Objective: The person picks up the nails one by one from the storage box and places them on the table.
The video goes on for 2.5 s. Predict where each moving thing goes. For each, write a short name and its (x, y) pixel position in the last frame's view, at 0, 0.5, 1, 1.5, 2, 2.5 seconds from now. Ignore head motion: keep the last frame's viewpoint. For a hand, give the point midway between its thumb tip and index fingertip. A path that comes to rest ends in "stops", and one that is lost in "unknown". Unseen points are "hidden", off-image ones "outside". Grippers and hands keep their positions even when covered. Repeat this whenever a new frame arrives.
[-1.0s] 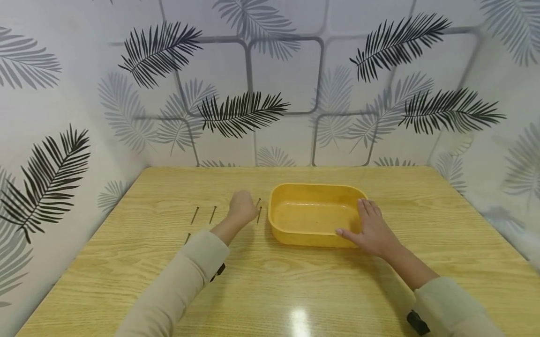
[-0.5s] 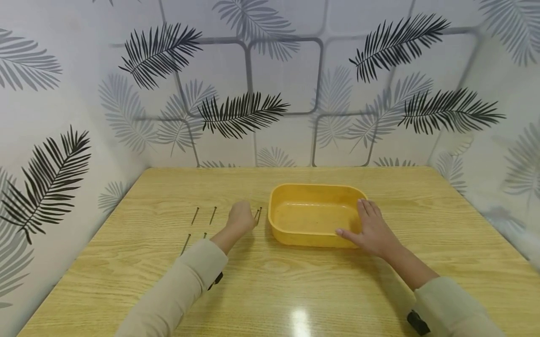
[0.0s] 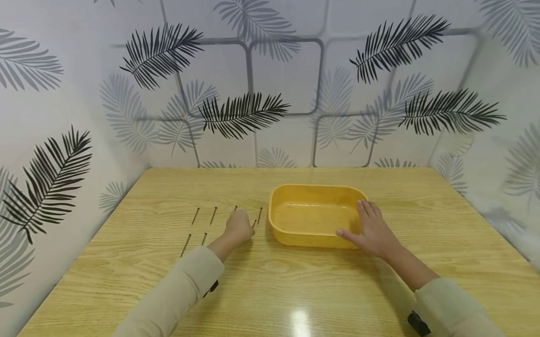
dark metal nail: (253, 226) (253, 232) (255, 237) (256, 238) (259, 239) hidden
left hand: (252, 226) (251, 231) (252, 236) (256, 240) (255, 241) unknown

